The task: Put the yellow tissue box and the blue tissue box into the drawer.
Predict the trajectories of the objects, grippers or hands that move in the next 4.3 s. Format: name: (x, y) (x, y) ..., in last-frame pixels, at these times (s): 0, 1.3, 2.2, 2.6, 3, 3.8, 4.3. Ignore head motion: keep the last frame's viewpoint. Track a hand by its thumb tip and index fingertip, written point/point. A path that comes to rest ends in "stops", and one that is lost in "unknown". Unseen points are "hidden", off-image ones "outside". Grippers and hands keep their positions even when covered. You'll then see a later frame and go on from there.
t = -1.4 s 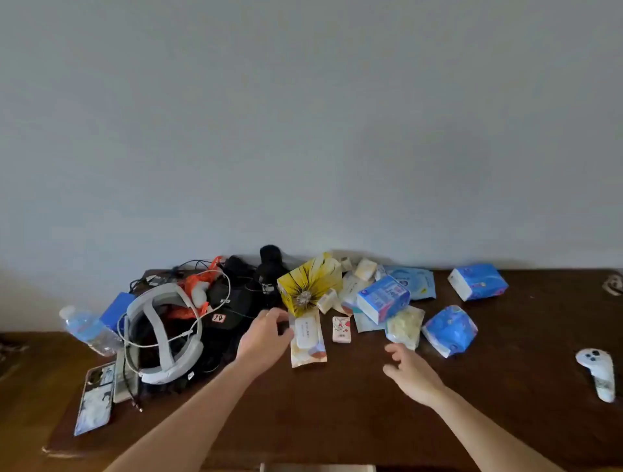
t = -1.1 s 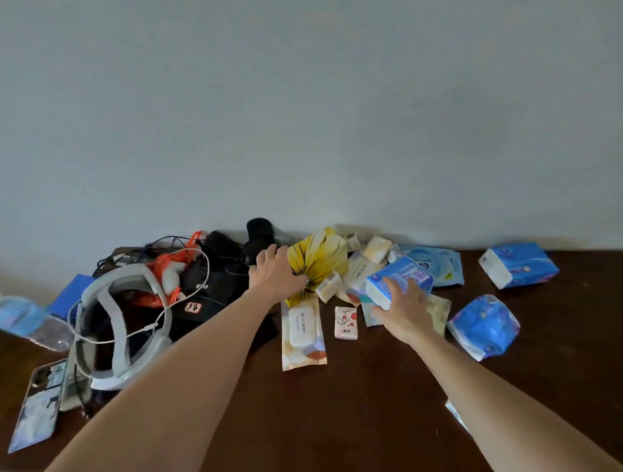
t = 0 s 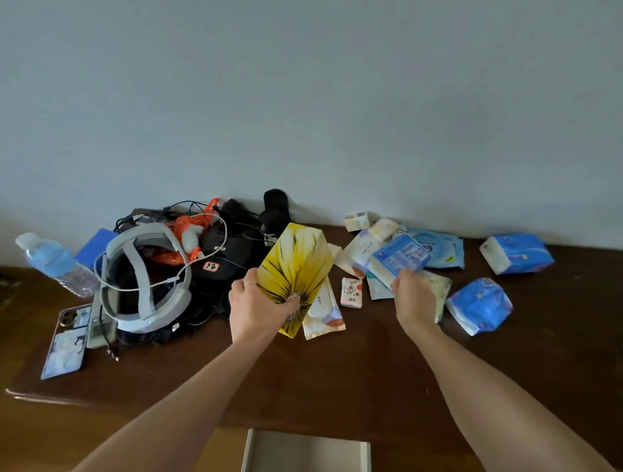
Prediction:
yellow floral tissue box: (295, 275) (261, 420) outside outside outside outside outside
blue rectangular tissue pack: (400, 258) (325, 410) outside outside outside outside (314, 471)
left hand: (298, 297)/(255, 268) (266, 456)/(231, 416) outside outside/(284, 466) outside outside outside/(250, 459)
right hand: (400, 285)/(405, 283) (320, 423)/(359, 387) outside/(334, 470) outside/(322, 455) outside outside outside/(320, 453)

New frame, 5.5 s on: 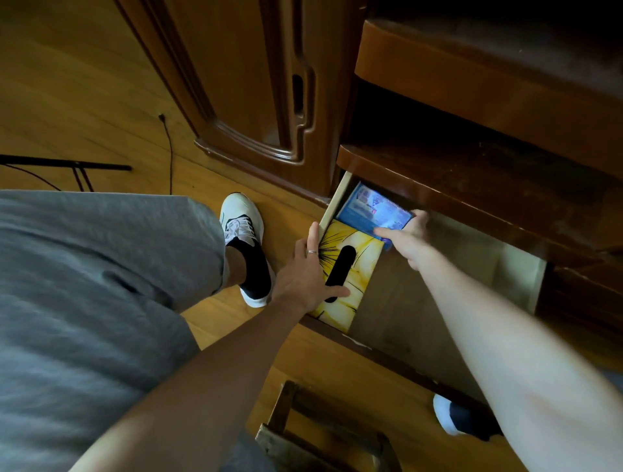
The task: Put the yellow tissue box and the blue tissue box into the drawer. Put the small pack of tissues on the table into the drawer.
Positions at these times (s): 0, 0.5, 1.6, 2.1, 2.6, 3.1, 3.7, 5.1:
yellow floral tissue box: (343, 272) (345, 275) (340, 271) (343, 273) (383, 287) stops
blue rectangular tissue pack: (375, 213) (408, 273) (368, 205) stops
left hand: (351, 291)/(313, 219) (350, 291)/(314, 221) (349, 290)/(311, 220) (352, 287)/(314, 220) (396, 193)/(381, 145) unknown
right hand: (375, 232)/(406, 216) (414, 296)/(422, 267) (377, 206)/(393, 213) (369, 224)/(376, 231) (507, 226)/(502, 204) unknown

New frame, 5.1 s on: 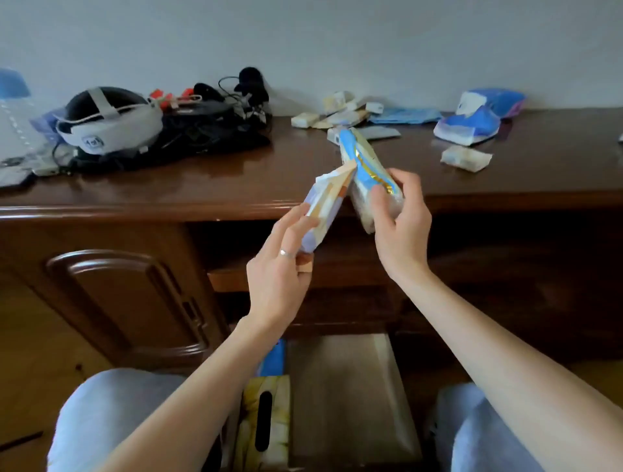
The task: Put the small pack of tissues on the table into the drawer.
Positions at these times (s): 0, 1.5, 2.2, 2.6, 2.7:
white and orange wet wipes pack: (326, 202) (313, 426) stops
pale yellow soft tissue pack: (369, 178) (378, 405) (366, 402) (370, 434) (370, 435)
left hand: (300, 247)/(310, 214) (310, 440)/(325, 404) (302, 434)/(310, 407) stops
right hand: (379, 185)/(384, 174) (376, 399)/(384, 380) (361, 428)/(355, 379) (364, 451)/(364, 406) (368, 452)/(366, 404)

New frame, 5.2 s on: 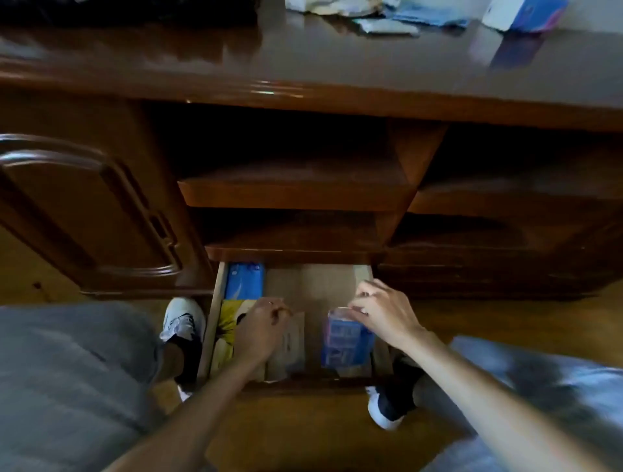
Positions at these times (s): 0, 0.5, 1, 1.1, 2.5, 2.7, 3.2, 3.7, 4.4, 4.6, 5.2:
small red and white tissue packet: hidden hidden (310, 364) (327, 363) hidden (285, 320) (267, 315) (253, 318) hidden hidden hidden
small cream tissue packet: hidden hidden hidden hidden hidden (335, 332) (310, 330) (286, 328) (275, 320) (281, 308) (274, 291)
left hand: (283, 308)/(291, 310) (287, 321)/(294, 329) (333, 340)/(333, 346) (340, 344)/(344, 348) (320, 322)/(309, 323) (297, 322)/(291, 309) (281, 324)/(259, 301) (258, 337)/(255, 299) (267, 319)/(263, 306) (265, 312)/(260, 299) (256, 318)/(250, 297)
right hand: (341, 310)/(352, 311) (346, 358)/(368, 357) (357, 349)/(356, 320) (360, 345)/(359, 328) (319, 296)/(336, 295) (329, 295)/(322, 318) (307, 341)/(306, 330) (280, 329)/(288, 314) (278, 321)/(284, 306) (281, 310)/(287, 299) (276, 293)/(283, 281)

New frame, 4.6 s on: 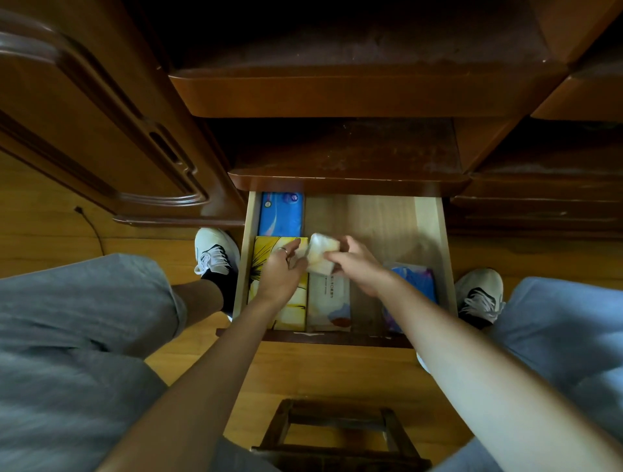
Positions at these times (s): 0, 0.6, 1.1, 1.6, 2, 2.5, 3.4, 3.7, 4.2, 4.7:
white and orange wet wipes pack: (329, 296) (329, 296) (329, 296) (329, 296) (329, 296) (328, 289) (347, 307) (356, 307) (344, 260) (366, 230)
small cream tissue packet: (322, 254) (313, 230) stops
left hand: (303, 257)/(297, 240) (293, 261)/(286, 236) (293, 262)/(285, 236) (302, 254)/(297, 222) (300, 214)/(303, 197) (295, 291)/(298, 266) (321, 293)/(330, 268) (342, 307)/(345, 277) (327, 256)/(325, 257) (336, 238)/(335, 235)
right hand: (323, 254)/(329, 240) (316, 230)/(325, 215) (306, 229)/(319, 216) (356, 221)/(360, 213) (376, 231)/(373, 225) (330, 288)/(336, 286) (353, 302)/(350, 280) (374, 301)/(371, 285) (360, 247)/(383, 227) (370, 233)/(372, 237)

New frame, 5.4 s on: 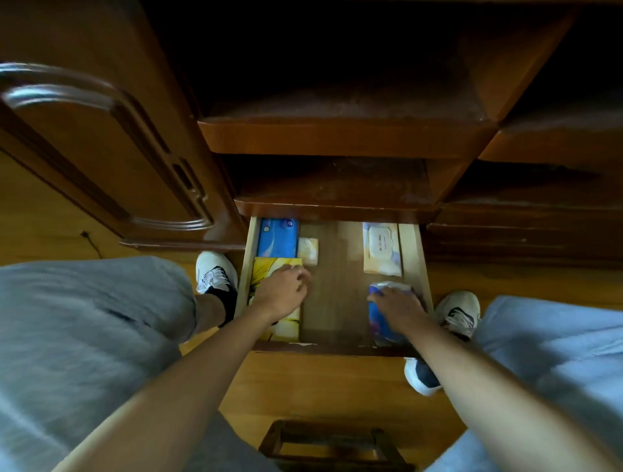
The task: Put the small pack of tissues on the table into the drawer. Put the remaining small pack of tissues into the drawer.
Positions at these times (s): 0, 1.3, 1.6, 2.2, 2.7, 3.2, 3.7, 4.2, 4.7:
small cream tissue packet: (308, 251) (312, 326) stops
small yellow and white tissue packet: hidden hidden hidden outside outside outside outside outside (286, 266)
small pale tissue packets: hidden hidden hidden outside outside outside outside outside (344, 286)
left hand: (304, 282)/(309, 277) (290, 298)/(282, 263) (287, 297)/(282, 270) outside outside outside outside outside (289, 272)/(284, 254)
right hand: (384, 313)/(372, 292) (319, 324)/(317, 316) (324, 323)/(318, 287) outside outside outside outside outside (335, 287)/(347, 273)

